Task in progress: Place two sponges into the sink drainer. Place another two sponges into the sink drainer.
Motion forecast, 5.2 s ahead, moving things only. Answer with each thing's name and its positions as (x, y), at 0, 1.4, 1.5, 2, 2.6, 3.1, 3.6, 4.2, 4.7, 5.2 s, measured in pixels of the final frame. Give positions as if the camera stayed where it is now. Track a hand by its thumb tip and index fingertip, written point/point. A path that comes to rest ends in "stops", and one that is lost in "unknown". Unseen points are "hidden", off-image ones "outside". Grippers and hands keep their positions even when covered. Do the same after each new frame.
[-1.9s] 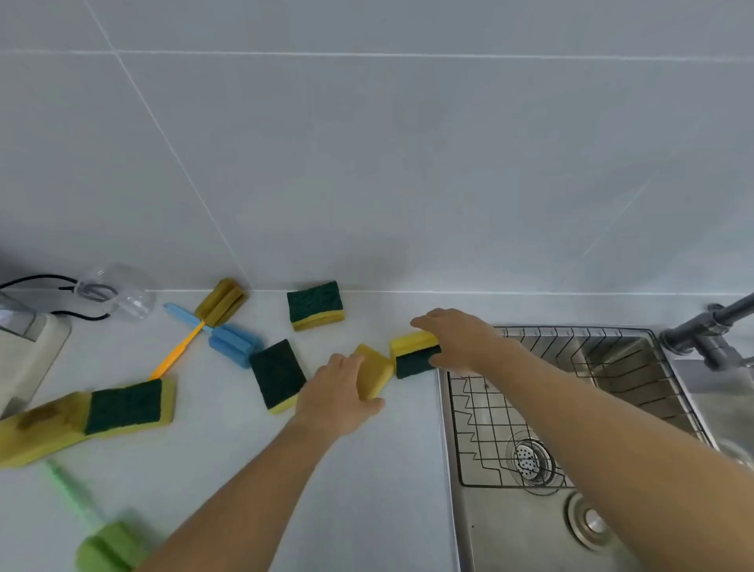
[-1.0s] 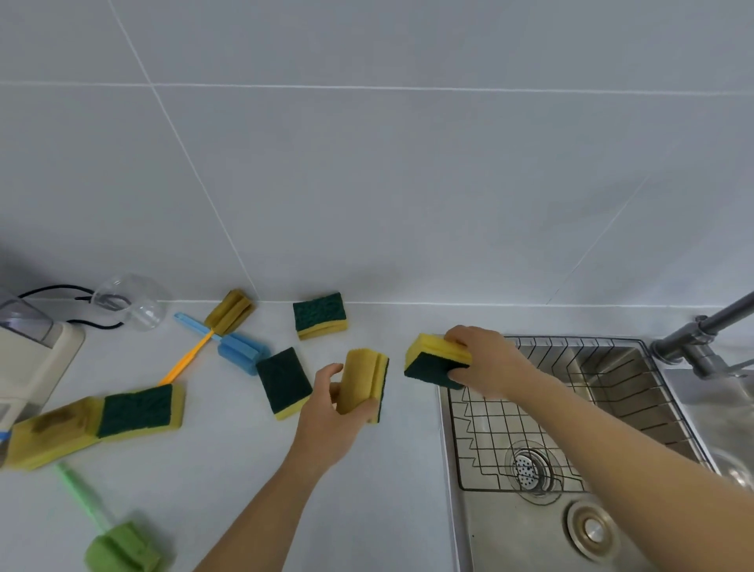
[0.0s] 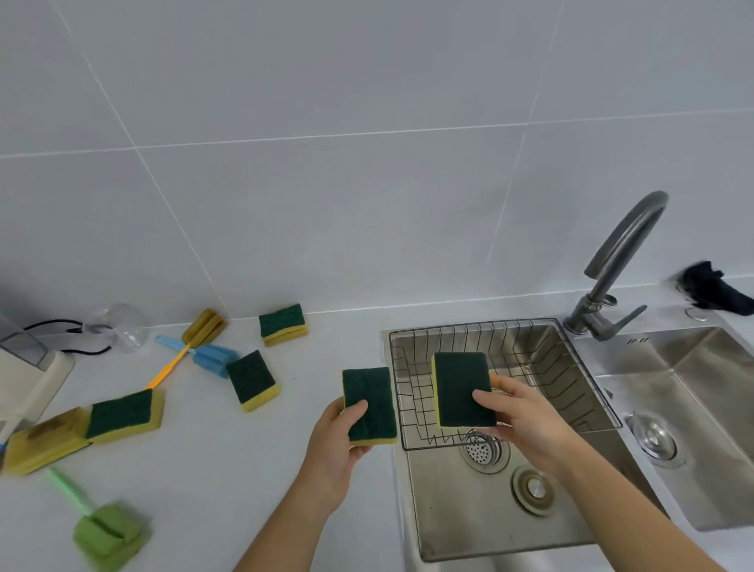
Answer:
yellow sponge with green scouring pad: (370, 406) (452, 384) (451, 385) (456, 386) (436, 370) (437, 369) (427, 370) stops
yellow sponge with dark green scouring pad: (463, 389) (482, 380) (481, 381) (479, 382) (457, 368) stops
left hand: (363, 405)/(365, 396) (447, 381)/(437, 371) (447, 382)/(437, 373) (459, 408)/(449, 357) (436, 384)/(432, 345) (438, 385)/(433, 348) (406, 397)/(400, 375) (222, 449)/(226, 424) (108, 450)/(118, 422) (117, 424)/(128, 385)
right hand: (475, 395)/(469, 383) (491, 379)/(492, 369) (490, 380)/(490, 369) (487, 404)/(470, 352) (464, 384)/(448, 346) (463, 384)/(450, 349) (482, 388)/(474, 379) (371, 401)/(372, 391) (281, 406)/(289, 384) (250, 374)/(276, 356)

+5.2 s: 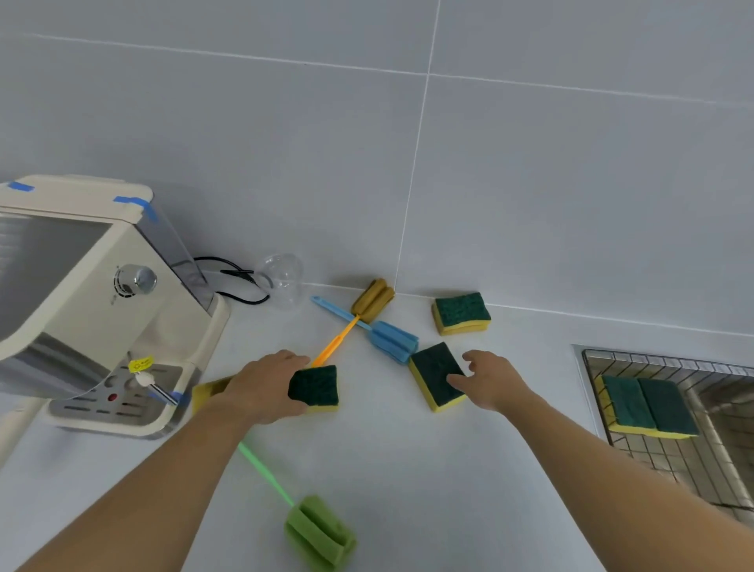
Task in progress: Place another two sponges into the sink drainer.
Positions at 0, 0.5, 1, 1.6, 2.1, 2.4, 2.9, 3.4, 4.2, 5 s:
yellow sponge with wrinkled green pad: (311, 388) (311, 396) (327, 417) (407, 454) (561, 457) (635, 447) (663, 410) (654, 397) (635, 394) (636, 392)
yellow sponge with dark green scouring pad: (439, 376) (438, 377) (465, 402) (588, 485) outside outside (736, 425) (681, 403) (673, 400) (684, 400)
left hand: (308, 403)/(307, 356) (310, 415)/(304, 383) (329, 422)/(319, 405) (409, 459)/(406, 454) (571, 466)/(561, 458) (649, 454)/(638, 451) (665, 409)/(666, 405) (653, 392)/(658, 396) (650, 417)/(641, 378) (626, 432)/(602, 396)
right hand: (447, 374)/(463, 355) (435, 379)/(453, 371) (462, 401)/(478, 388) (597, 487)/(597, 458) outside outside (746, 431)/(742, 418) (691, 403)/(686, 391) (687, 397)/(677, 385) (704, 403)/(700, 385)

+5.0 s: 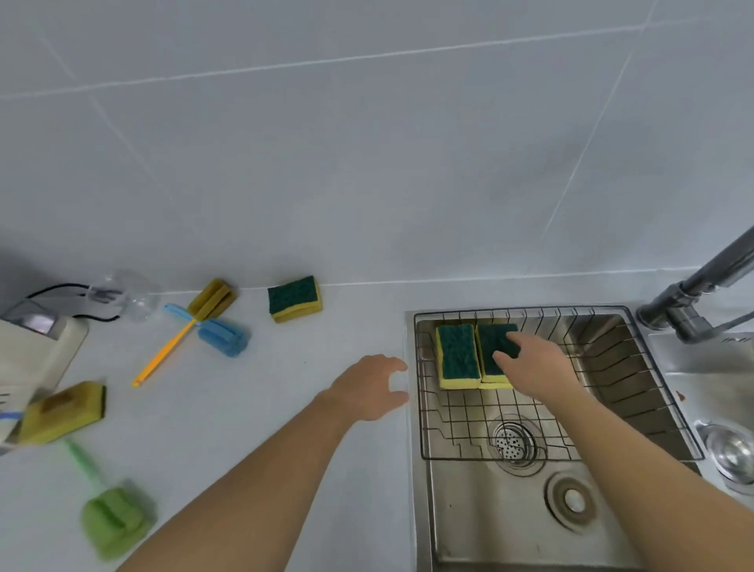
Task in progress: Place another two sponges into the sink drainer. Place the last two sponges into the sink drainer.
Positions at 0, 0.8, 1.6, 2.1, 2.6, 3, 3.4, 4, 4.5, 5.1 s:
stained yellow sponge with green pad: (61, 412) (61, 412) (61, 412) (90, 410) (90, 401) (77, 419) (125, 429) (242, 457) (377, 442) (512, 415)
thick yellow sponge with green pad: (295, 298) (295, 298) (295, 298) (286, 304) (277, 314) (264, 348) (257, 398) (345, 446) (476, 442) (604, 425)
left hand: (408, 392)/(403, 359) (120, 457)/(125, 429) (75, 431)/(78, 377) (87, 425)/(86, 385) (90, 416)/(75, 379) (77, 421)/(48, 384) (67, 423)/(122, 403) (221, 447)/(240, 432) (366, 431)/(375, 422) (513, 402)/(510, 397)
right hand: (496, 350)/(508, 332) (316, 382)/(327, 364) (289, 330)/(294, 305) (296, 307)/(287, 288) (290, 326)/(286, 304) (256, 361)/(276, 327) (236, 399)/(264, 373) (334, 444)/(351, 420) (477, 442)/(476, 417) (610, 420)/(599, 400)

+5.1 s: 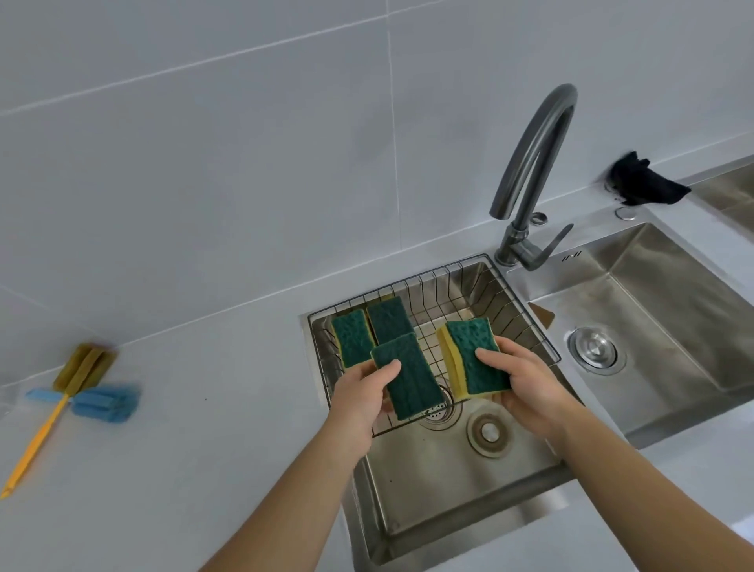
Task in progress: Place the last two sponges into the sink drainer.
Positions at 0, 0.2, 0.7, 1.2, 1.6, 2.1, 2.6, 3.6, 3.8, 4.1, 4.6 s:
stained yellow sponge with green pad: (408, 375) (430, 358) (449, 337) (435, 322) (432, 340) stops
thick yellow sponge with green pad: (474, 357) (484, 341) (476, 317) (454, 307) (438, 309) (430, 309) stops
left hand: (398, 363)/(398, 360) (421, 345)/(417, 343) (440, 314)/(433, 314) (457, 316)/(448, 309) (461, 333)/(448, 328) (441, 342)/(442, 341) (430, 346)/(438, 343) (410, 369)/(414, 364) (374, 382)/(380, 375) (254, 427)/(259, 417) (24, 533)/(34, 519)
right hand: (476, 352)/(468, 338) (486, 336)/(477, 328) (480, 313)/(473, 308) (457, 305)/(455, 301) (442, 304)/(443, 301) (436, 298)/(439, 300) (432, 299)/(429, 308) (452, 321)/(453, 321) (466, 345)/(470, 337) (431, 362)/(443, 365) (274, 397)/(297, 392)

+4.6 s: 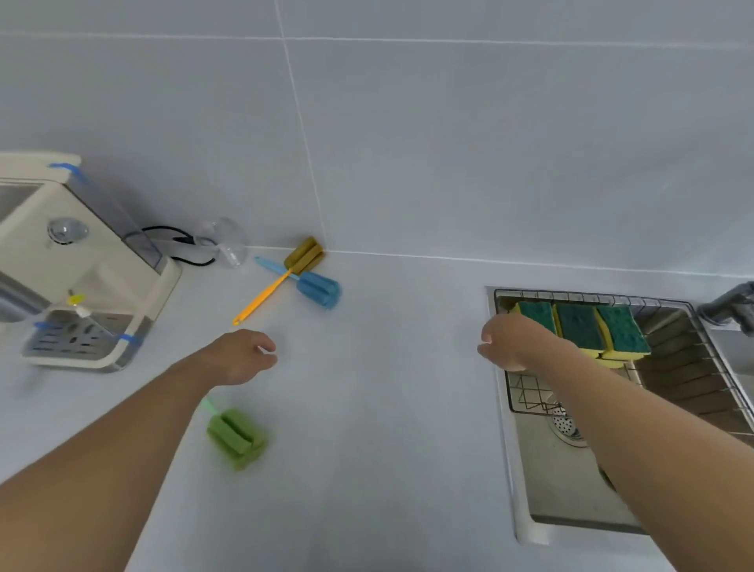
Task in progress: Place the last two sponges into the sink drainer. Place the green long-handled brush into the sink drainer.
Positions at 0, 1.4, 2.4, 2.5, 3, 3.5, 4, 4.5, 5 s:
green long-handled sponge brush: (223, 420) (217, 418) (371, 375) (405, 376) (549, 386) (635, 385) (644, 377) (621, 370) (612, 365)
left hand: (276, 356)/(273, 350) (196, 397)/(200, 392) (325, 383)/(334, 373) (355, 388)/(363, 372) (459, 393)/(471, 378) (541, 380)/(551, 367) (571, 368)/(564, 357) (565, 373)/(563, 371) (554, 372)/(545, 366)
right hand: (483, 342)/(493, 347) (245, 452)/(258, 439) (431, 370)/(430, 345) (461, 372)/(463, 344) (627, 381)/(622, 363) (704, 389)/(700, 386) (709, 373)/(701, 372) (670, 364)/(678, 361) (657, 366)/(665, 358)

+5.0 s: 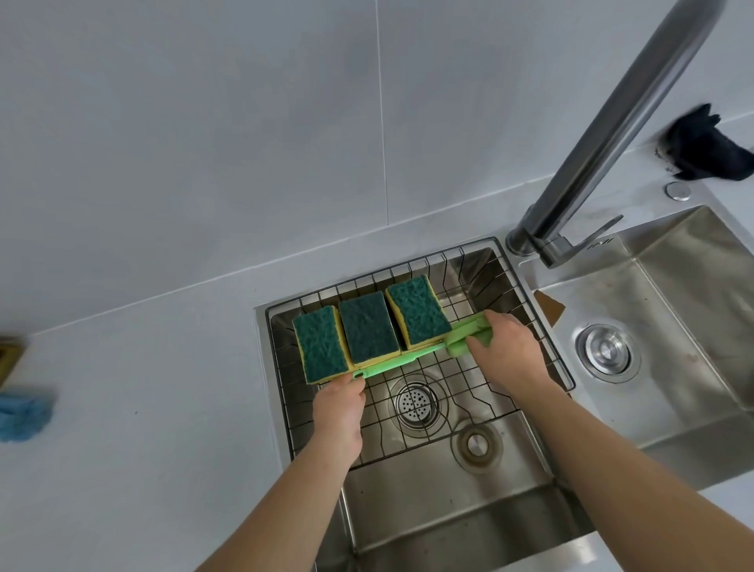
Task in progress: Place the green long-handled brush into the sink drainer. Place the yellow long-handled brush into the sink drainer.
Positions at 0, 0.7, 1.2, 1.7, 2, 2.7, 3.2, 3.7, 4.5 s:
yellow long-handled sponge brush: (8, 360) (8, 360) (8, 360) (8, 360) (8, 360) (8, 360) (8, 360) (17, 400) outside
left hand: (363, 388)/(359, 378) (357, 399)/(360, 388) (302, 441)/(309, 419) (120, 531)/(134, 498) outside outside outside outside outside
right hand: (471, 336)/(483, 316) (481, 347)/(489, 322) (443, 403)/(447, 391) (304, 461)/(323, 438) (187, 508)/(214, 470) (22, 500)/(58, 455) outside/(6, 376) outside/(7, 333) outside

